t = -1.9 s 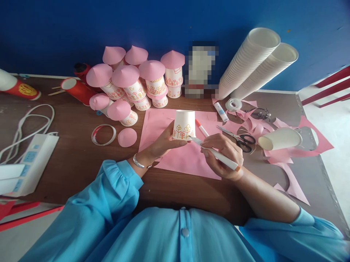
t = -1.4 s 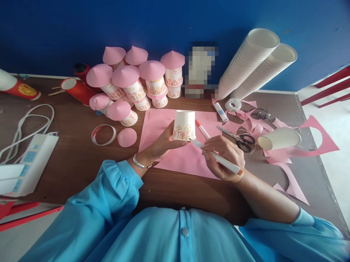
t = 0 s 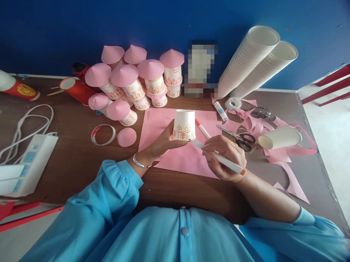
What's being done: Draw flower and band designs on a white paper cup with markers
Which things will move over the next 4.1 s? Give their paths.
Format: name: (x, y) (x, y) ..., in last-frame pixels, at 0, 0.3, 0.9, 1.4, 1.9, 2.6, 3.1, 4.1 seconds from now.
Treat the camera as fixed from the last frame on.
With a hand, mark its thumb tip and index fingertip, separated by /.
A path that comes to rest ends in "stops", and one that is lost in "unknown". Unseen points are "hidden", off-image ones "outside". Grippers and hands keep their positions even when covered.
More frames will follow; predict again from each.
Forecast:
white paper cup with flower drawings: (184, 125) (185, 124) (191, 128) (189, 128) (189, 130) (185, 124) stops
white marker with orange end: (218, 157) (224, 132) (213, 125) (211, 126) (209, 126) (227, 154) (217, 153) (216, 152)
left hand: (189, 143)/(191, 124) (186, 140)/(189, 123) (183, 143)/(193, 127) (191, 147)/(189, 124) (193, 150)/(193, 128) (186, 139)/(190, 125) stops
right hand: (207, 151)/(201, 152) (206, 139)/(210, 126) (192, 144)/(205, 120) (190, 145)/(202, 122) (191, 145)/(201, 120) (211, 147)/(204, 143) (203, 149)/(200, 149) (203, 147)/(200, 147)

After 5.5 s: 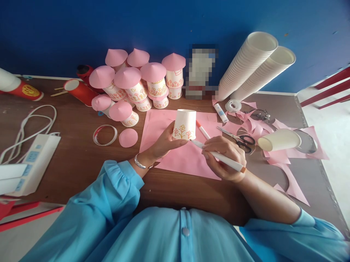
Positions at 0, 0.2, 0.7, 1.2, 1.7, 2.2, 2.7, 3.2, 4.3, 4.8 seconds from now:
white paper cup with flower drawings: (185, 125) (185, 125) (186, 126) (187, 124) (188, 126) (185, 126) (186, 127) (185, 127) (191, 131) (189, 130)
white marker with orange end: (218, 156) (216, 155) (215, 156) (222, 135) (216, 127) (217, 158) (215, 158) (215, 158) (211, 127) (209, 128)
left hand: (188, 142)/(189, 124) (189, 142)/(188, 124) (192, 144)/(190, 125) (187, 141)/(190, 125) (188, 142)/(189, 125) (190, 144)/(189, 125) (192, 145)/(189, 126) (192, 145)/(189, 126) (186, 147)/(194, 132) (190, 149)/(193, 129)
right hand: (204, 150)/(202, 151) (202, 150)/(201, 151) (202, 150)/(199, 150) (204, 144)/(212, 129) (195, 144)/(209, 122) (204, 153)/(197, 149) (202, 153)/(194, 148) (202, 152)/(195, 148) (191, 147)/(205, 124) (191, 148)/(205, 124)

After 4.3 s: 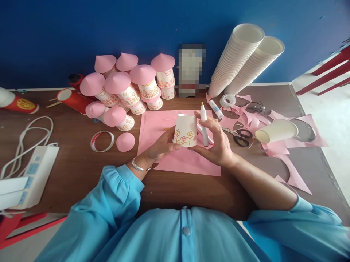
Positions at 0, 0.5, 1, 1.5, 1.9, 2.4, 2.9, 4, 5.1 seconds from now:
white paper cup with flower drawings: (185, 130) (183, 130) (179, 126) (179, 127) (179, 127) (179, 127) (180, 127) (180, 127) (185, 129)
white marker with orange end: (204, 125) (203, 126) (216, 147) (211, 156) (209, 156) (212, 156) (212, 158) (217, 157) (206, 127)
left hand: (182, 147)/(190, 131) (186, 148)/(188, 128) (181, 143)/(183, 127) (182, 144)/(184, 126) (183, 145)/(184, 125) (182, 145)/(183, 123) (185, 146)/(185, 126) (184, 146)/(186, 124) (188, 150)/(187, 123)
right hand: (187, 147)/(197, 122) (187, 147)/(197, 122) (202, 143)/(197, 133) (197, 152)/(193, 150) (196, 151)/(190, 149) (199, 150)/(193, 149) (198, 152)/(192, 150) (203, 152)/(196, 150) (186, 144)/(197, 121)

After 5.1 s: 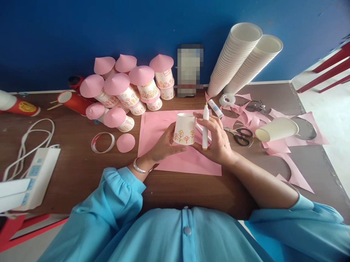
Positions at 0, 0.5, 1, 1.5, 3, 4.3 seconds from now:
white marker with orange end: (206, 127) (221, 142) (211, 153) (208, 155) (209, 157) (212, 125)
left hand: (188, 150)/(186, 123) (183, 142)/(182, 123) (183, 145)/(184, 125) (184, 145)/(184, 127) (187, 148)/(184, 126) (184, 146)/(186, 124)
right hand: (186, 144)/(196, 120) (211, 146)/(202, 132) (198, 152)/(196, 150) (197, 152)/(194, 152) (198, 151)/(194, 153) (190, 146)/(199, 119)

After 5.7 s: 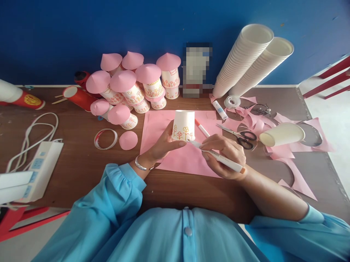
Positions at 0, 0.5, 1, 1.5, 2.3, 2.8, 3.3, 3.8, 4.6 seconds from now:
white marker with orange end: (217, 156) (214, 156) (217, 155) (216, 158) (215, 157) (220, 156) (219, 128) (213, 127) (227, 144)
left hand: (188, 143)/(188, 124) (188, 144)/(189, 125) (188, 144)/(188, 124) (189, 145)/(189, 124) (191, 147)/(189, 124) (191, 150)/(189, 124) (186, 145)/(188, 124) stops
right hand: (204, 152)/(199, 150) (201, 152)/(197, 151) (204, 149)/(201, 150) (204, 152)/(200, 154) (202, 150)/(199, 152) (207, 154)/(202, 150) (198, 143)/(209, 120) (191, 147)/(203, 122) (218, 147)/(210, 126)

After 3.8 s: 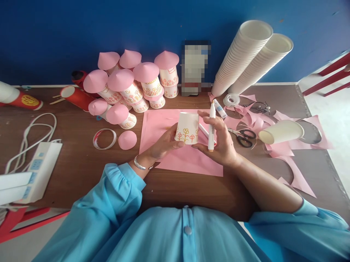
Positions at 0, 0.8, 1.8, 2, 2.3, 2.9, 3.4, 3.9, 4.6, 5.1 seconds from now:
white marker with orange end: (212, 126) (226, 142) (212, 157) (212, 156) (213, 155) (216, 157) (215, 159) (213, 158) (216, 159) (220, 155)
right hand: (190, 146)/(201, 121) (217, 146)/(209, 124) (199, 151)/(198, 152) (198, 150)/(197, 152) (199, 149)/(198, 150) (201, 149)/(201, 152) (200, 152)/(199, 154) (198, 152)/(197, 153) (200, 152)/(197, 153) (204, 148)/(202, 149)

